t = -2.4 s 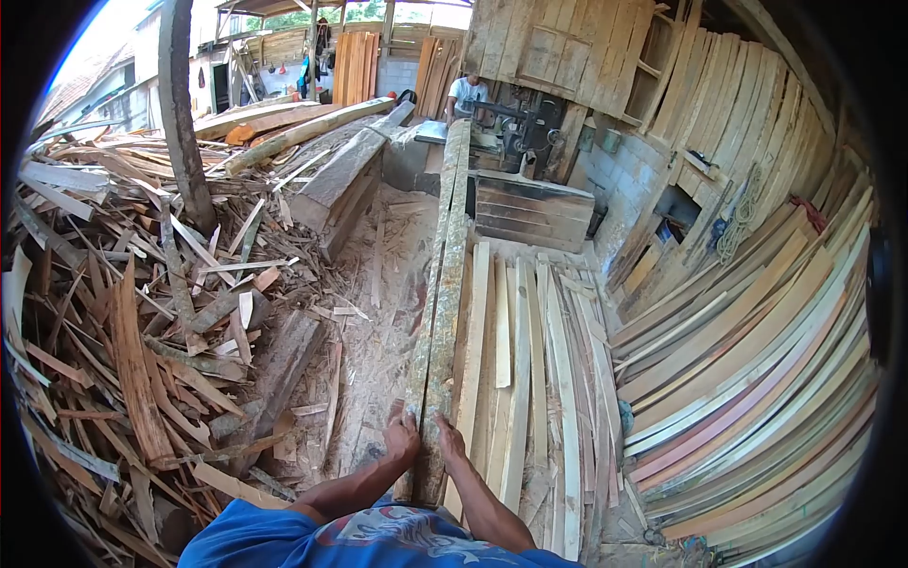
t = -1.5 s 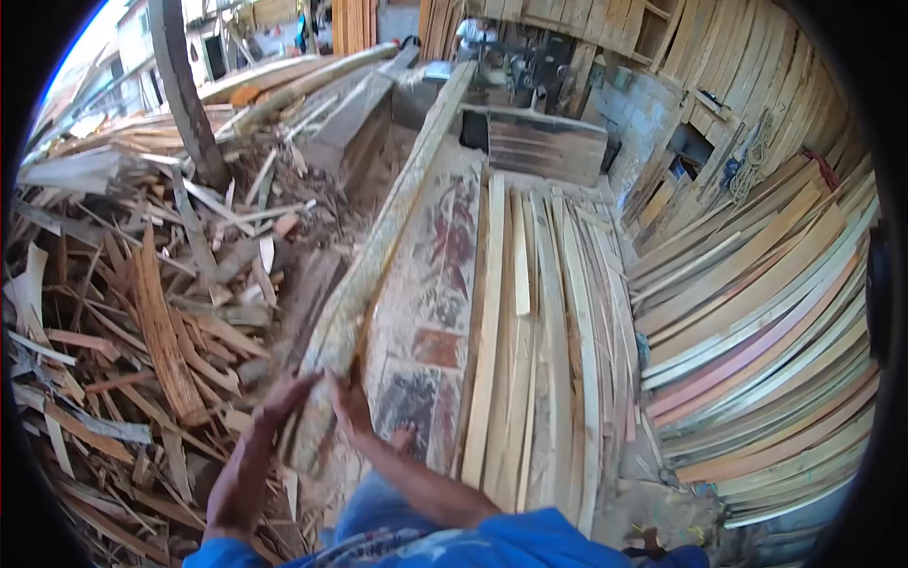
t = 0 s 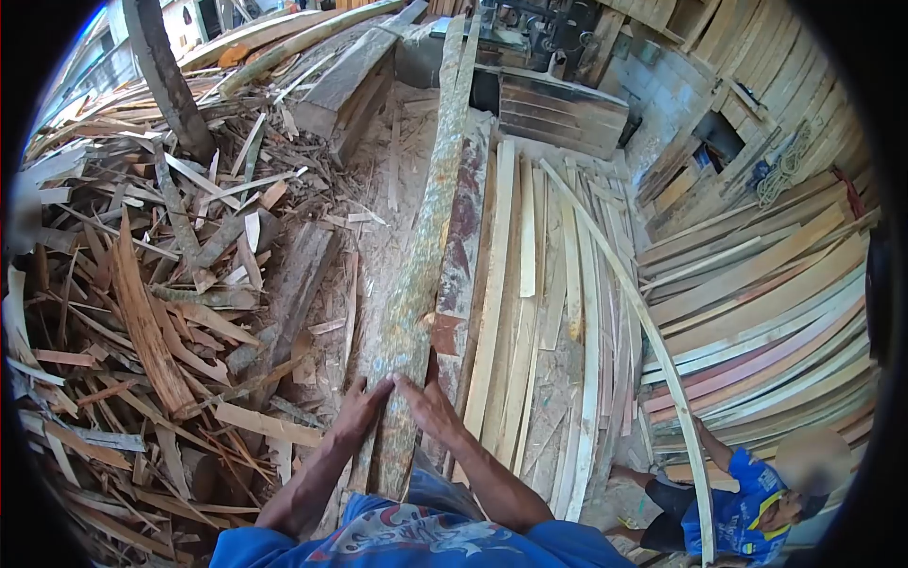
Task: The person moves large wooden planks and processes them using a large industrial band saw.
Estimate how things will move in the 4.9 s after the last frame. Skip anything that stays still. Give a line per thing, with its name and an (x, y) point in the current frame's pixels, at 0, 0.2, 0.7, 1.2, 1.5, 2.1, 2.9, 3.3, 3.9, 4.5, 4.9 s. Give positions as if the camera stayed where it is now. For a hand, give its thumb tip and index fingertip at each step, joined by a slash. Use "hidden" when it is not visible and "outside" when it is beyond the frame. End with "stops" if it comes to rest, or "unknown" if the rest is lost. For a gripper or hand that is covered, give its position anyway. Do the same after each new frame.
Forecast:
long curved bark-covered slab: (417, 241) (423, 194) (438, 89) (422, 70) (424, 72) (431, 47) (435, 40) (435, 50) (436, 47) (440, 37) (384, 147)
knotted bark-edged plank: (431, 248) (438, 210) (457, 109) (477, 70) (474, 54) outside stops
left hand: (390, 379)/(372, 380) (404, 320)/(384, 327) (404, 155)/(407, 170) (378, 125)/(382, 145) (381, 119)/(375, 141) (411, 80)/(415, 90) (409, 72)/(411, 82) (418, 73)/(420, 84) (418, 71)/(419, 84) (428, 55)/(421, 57) (471, 43)/(463, 47)
right hand: (400, 378)/(415, 358) (411, 301)/(425, 292) (445, 148)/(453, 148) (476, 67)/(488, 66) (463, 23)/(472, 18) (432, 41)/(438, 37) (432, 41)/(440, 41) (472, 68)/(475, 73) (486, 93)/(488, 99) (486, 80)/(486, 84) (493, 70)/(494, 75)

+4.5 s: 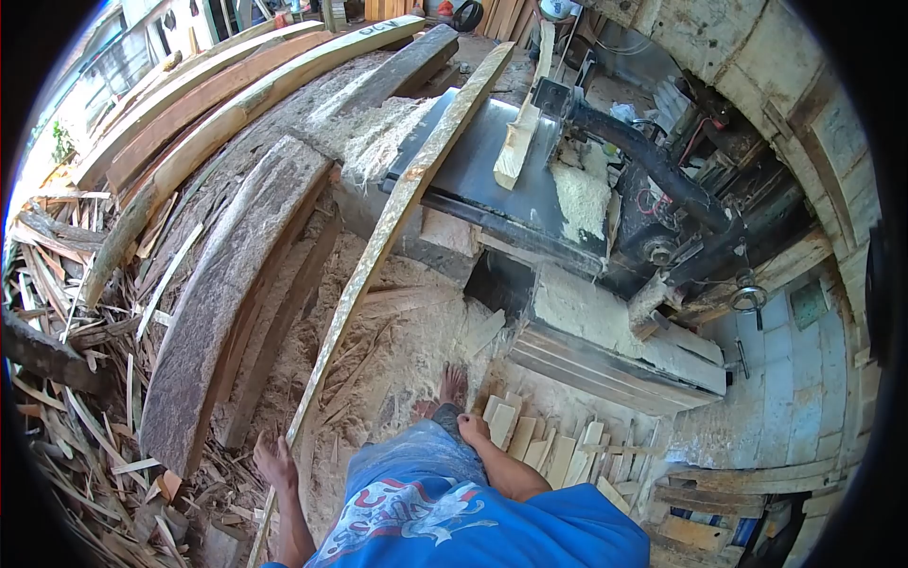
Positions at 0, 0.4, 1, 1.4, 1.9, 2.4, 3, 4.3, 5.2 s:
knotted bark-edged plank: (526, 116) (526, 116) (526, 116) (526, 116) (517, 151) (493, 228) (428, 409) outside hidden
left hand: (283, 440)/(270, 438) (443, 317)/(424, 311) (477, 253)/(461, 265) (468, 246)/(453, 266) (465, 302)/(427, 316) (437, 372)/(408, 373) (396, 472)/(397, 466) outside outside
right hand: (459, 416)/(459, 416) (498, 350)/(499, 354) (510, 306)/(508, 314) (508, 237)/(496, 251) (474, 283)/(470, 288) (442, 364)/(435, 368) (401, 470)/(397, 463) outside outside

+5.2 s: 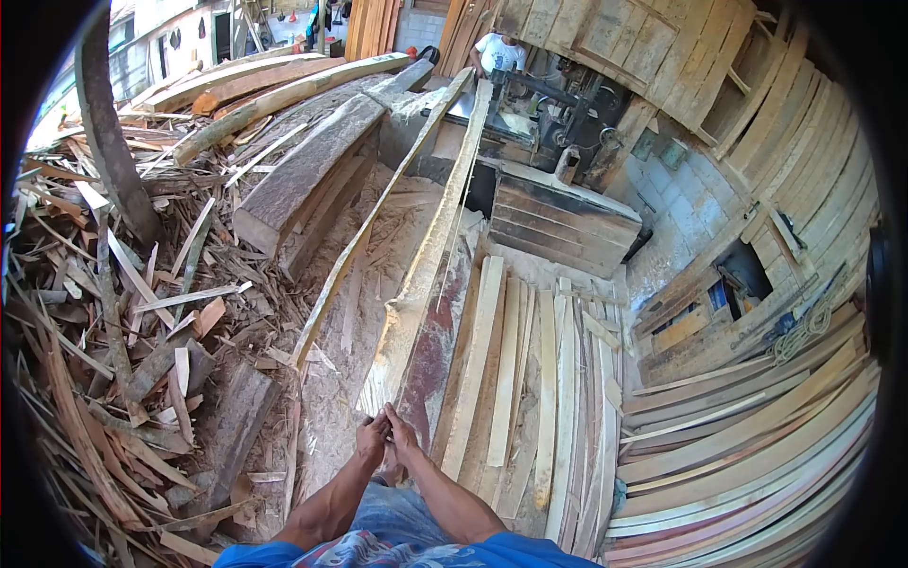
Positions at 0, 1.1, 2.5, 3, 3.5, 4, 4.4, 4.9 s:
knotted bark-edged plank: (436, 248) (366, 476) (395, 406) (434, 249) (382, 202) (493, 90) stops
thin flat wood strip: hidden hidden (417, 405) (460, 267) (459, 269) (439, 250) (359, 328) (199, 554)
left hand: (381, 412)/(381, 416) outside outside (370, 385)/(387, 391) (407, 224)/(408, 238) (412, 328)/(390, 315) (372, 400)/(355, 381) (230, 555)/(213, 527)
right hand: (390, 406)/(382, 413) outside outside (388, 388)/(382, 409) (447, 282)/(455, 289) (420, 294)/(412, 304) (417, 265)/(403, 281) (311, 337)/(303, 355)

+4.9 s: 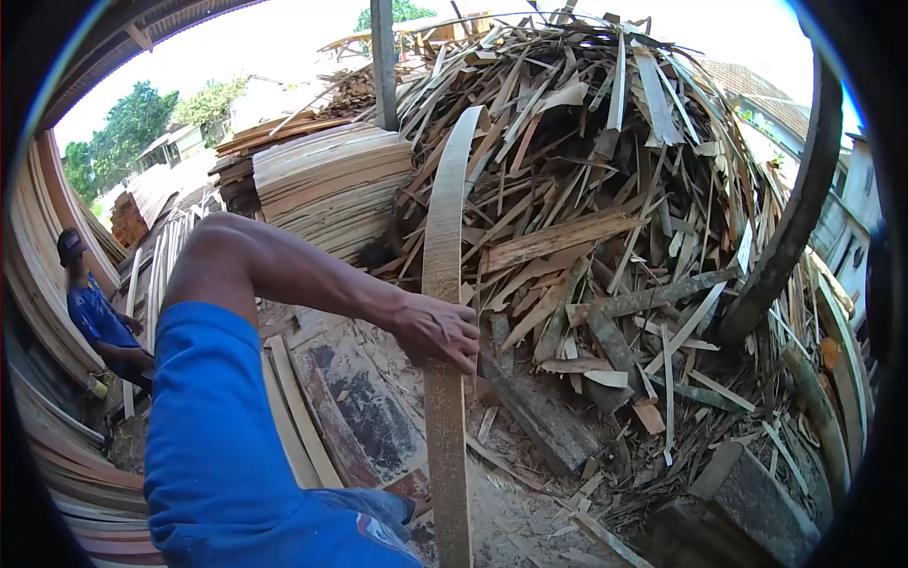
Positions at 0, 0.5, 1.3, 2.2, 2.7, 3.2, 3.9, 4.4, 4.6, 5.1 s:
thin flat wood strip: (444, 355) (547, 267) outside hidden hidden hidden hidden hidden hidden hidden
left hand: (433, 372)/(465, 376) (536, 461)/(547, 446) (417, 181)/(413, 156) outside unknown
right hand: (599, 543)/(585, 528) (595, 532)/(583, 517) (424, 5)/(444, 10) outside unknown

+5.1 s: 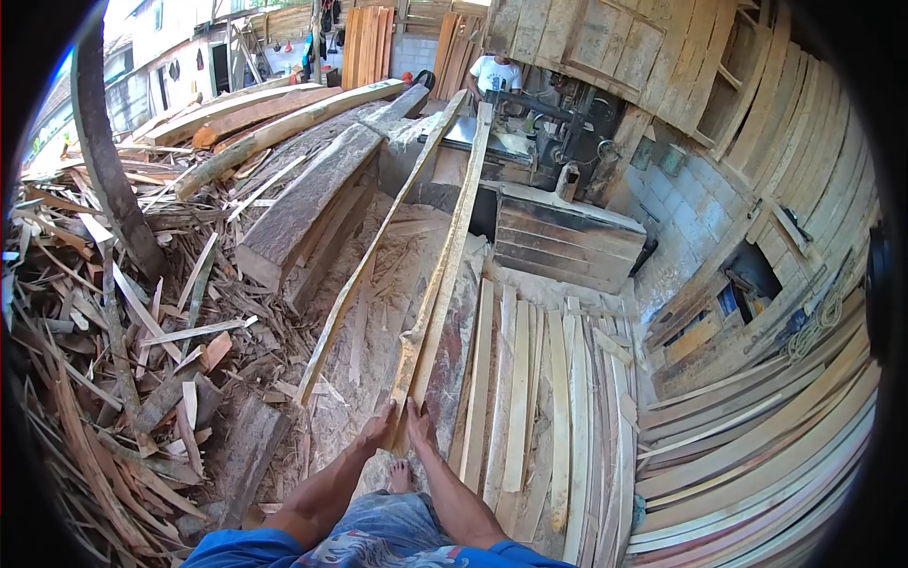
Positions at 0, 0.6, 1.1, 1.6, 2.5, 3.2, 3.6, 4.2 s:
knotted bark-edged plank: (443, 263) (375, 525) outside hidden hidden hidden (289, 562) (462, 164)
straight pale sawn board: (451, 277) (420, 406) (383, 548) outside (481, 368) stops
left hand: (396, 411)/(391, 410) (355, 544)/(357, 549) outside outside unknown
right hand: (410, 399)/(422, 402) (374, 536)/(389, 527) outside outside unknown

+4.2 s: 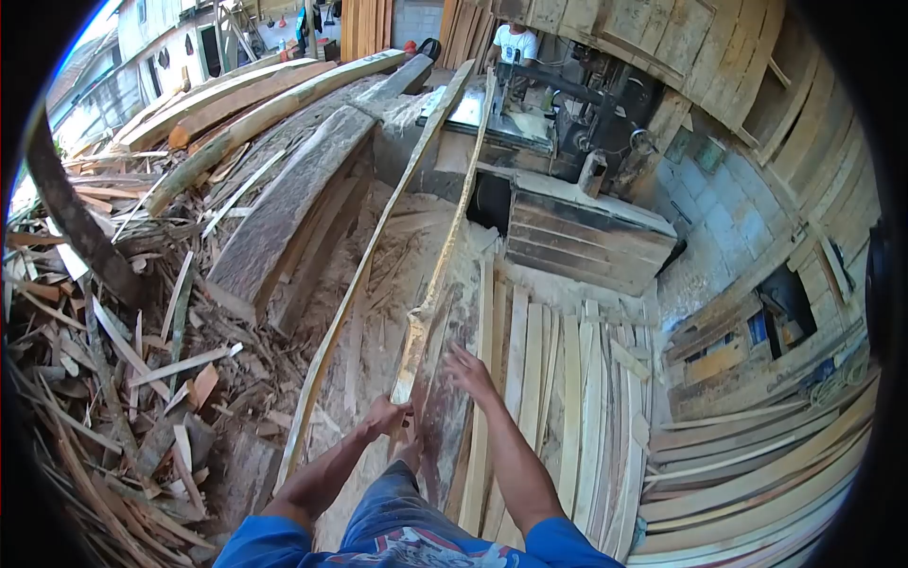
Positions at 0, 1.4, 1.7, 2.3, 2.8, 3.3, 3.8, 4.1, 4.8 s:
knotted bark-edged plank: (454, 234) (461, 165) (458, 183) (315, 216) hidden hidden hidden hidden hidden
narrow rough-edged wood batten: hidden hidden (490, 78) (490, 78) (490, 78) (490, 122) (491, 136) stops
left hand: (412, 409)/(411, 409) (420, 255)/(408, 244) (403, 320)/(388, 310) (499, 404)/(483, 436) (69, 246)/(65, 238) (392, 141)/(390, 148) (483, 118)/(481, 125) (489, 125)/(486, 131) (489, 141)/(482, 150)
right hand: (450, 361)/(457, 348) (492, 243)/(497, 251) (464, 172)/(460, 187) (301, 165)/(278, 190) (242, 207)/(225, 214) (473, 123)/(486, 115) (484, 139)/(499, 135) (481, 160)/(495, 158) (473, 200)/(490, 197)

